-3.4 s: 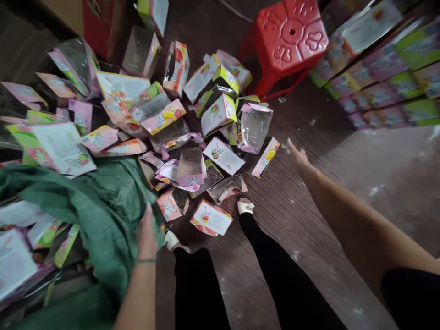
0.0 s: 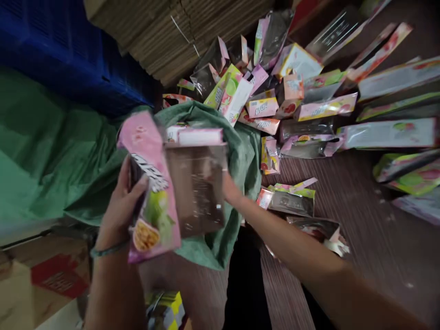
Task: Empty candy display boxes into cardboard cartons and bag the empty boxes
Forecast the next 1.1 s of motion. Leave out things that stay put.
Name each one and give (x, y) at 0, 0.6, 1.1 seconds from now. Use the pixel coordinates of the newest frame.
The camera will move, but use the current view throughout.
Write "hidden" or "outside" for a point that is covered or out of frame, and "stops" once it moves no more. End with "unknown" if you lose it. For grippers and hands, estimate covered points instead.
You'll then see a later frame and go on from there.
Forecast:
pink candy display boxes with clear window: hidden (183, 170) (222, 176)
large green woven sack: (89, 170) (173, 159) (234, 157)

